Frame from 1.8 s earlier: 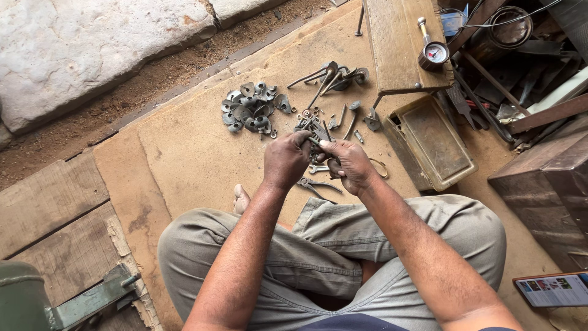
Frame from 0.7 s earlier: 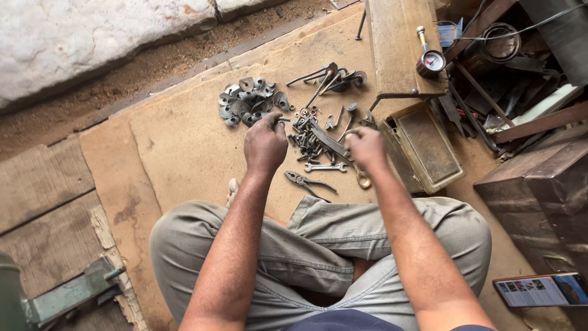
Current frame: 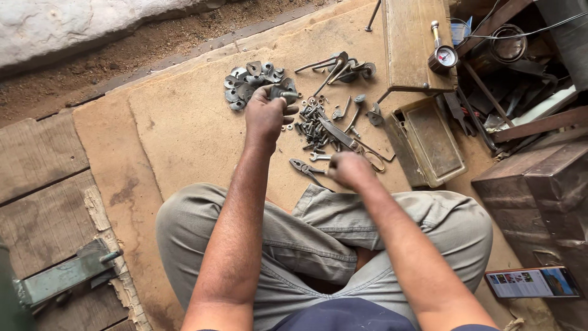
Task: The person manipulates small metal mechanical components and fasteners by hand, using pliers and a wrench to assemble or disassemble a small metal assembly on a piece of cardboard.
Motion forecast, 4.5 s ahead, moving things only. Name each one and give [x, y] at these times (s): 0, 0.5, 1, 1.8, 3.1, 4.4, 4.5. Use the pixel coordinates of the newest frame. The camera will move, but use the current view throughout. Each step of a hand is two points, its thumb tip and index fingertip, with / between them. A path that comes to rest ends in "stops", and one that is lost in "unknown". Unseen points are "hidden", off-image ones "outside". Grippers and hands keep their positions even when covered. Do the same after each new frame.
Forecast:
large scissors with brass handles: [352, 145] [353, 146] [347, 149] [341, 121] [327, 131] [329, 132] [331, 134]
small bolt-like metal part with washer: [287, 94] [287, 98] [292, 107] [299, 111] [313, 113] [317, 116] [320, 119]
left hand: [280, 102]/[281, 92] [277, 92]/[282, 92] [286, 97]/[288, 92] [293, 101]/[295, 103] [310, 107]/[311, 114] [315, 112]/[317, 121] [317, 115]/[318, 123]
right hand: [333, 168]/[334, 164] [367, 168]/[370, 159] [357, 174]/[366, 174] [326, 153]/[328, 152] [317, 161]/[320, 169] [317, 157]/[315, 165] [321, 156]/[315, 166]

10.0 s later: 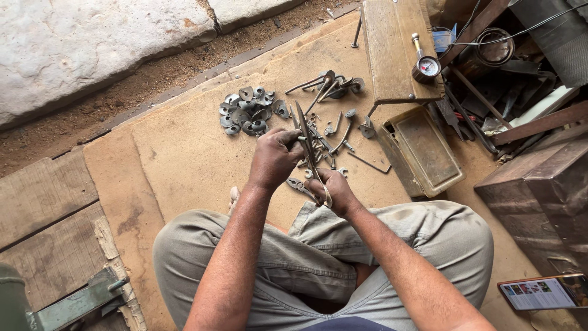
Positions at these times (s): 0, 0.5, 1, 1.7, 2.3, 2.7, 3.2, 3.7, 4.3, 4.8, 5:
large scissors with brass handles: [310, 153] [312, 149] [311, 152] [308, 151] [298, 144] [277, 137] [268, 134] [266, 138] [357, 135] [359, 127] [358, 143]
small bolt-like metal part with washer: [300, 138] [303, 136] [301, 141] [299, 138] [291, 136] [268, 123] [265, 124] [257, 127] [264, 134] hidden hidden
left hand: [301, 141]/[301, 132] [303, 141]/[302, 139] [302, 148]/[301, 139] [297, 141]/[296, 137] [288, 135]/[288, 130] [265, 125]/[268, 119] [260, 124]/[264, 120] [253, 124]/[255, 123] [271, 141]/[268, 143] [303, 158]/[298, 156] [249, 145]/[249, 139]
right hand: [305, 182]/[310, 186] [301, 178]/[307, 185] [303, 179]/[309, 185] [298, 180]/[306, 186] [295, 172]/[303, 179] [284, 165]/[292, 171] [268, 159]/[280, 166] [270, 163]/[281, 167] [350, 159]/[360, 165] [345, 151]/[356, 159] [351, 165]/[374, 163]

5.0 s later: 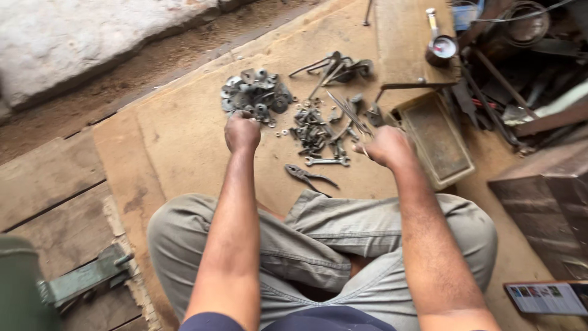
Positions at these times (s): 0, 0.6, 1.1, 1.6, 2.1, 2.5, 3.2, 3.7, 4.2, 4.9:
large scissors with brass handles: [358, 124] [359, 136] [355, 141] [366, 141] [363, 161] stops
metal pliers: [306, 177] [306, 177] [306, 177] [306, 177] [306, 177] [302, 170] [302, 144] [289, 134] [297, 129] [298, 124]
small bolt-like metal part with washer: hidden hidden [257, 120] [280, 106] [278, 111] [281, 114] [276, 104] [281, 102] [296, 103] [295, 103]
left hand: [253, 123]/[253, 117] [267, 134]/[259, 122] [256, 129]/[256, 124] [271, 116]/[275, 110] [273, 120]/[274, 116] [280, 119]/[276, 110] [275, 106]/[280, 102] [271, 100]/[272, 96] [294, 107]/[293, 102] [294, 106]/[293, 99]
right hand: [352, 148]/[378, 147] [368, 164]/[380, 156] [367, 149]/[367, 148] [375, 151]/[378, 147] [376, 170]/[381, 161] [309, 182]/[317, 168] [306, 158]/[304, 156] [305, 163]/[289, 147] [310, 159]/[293, 139] [312, 156]/[293, 133]

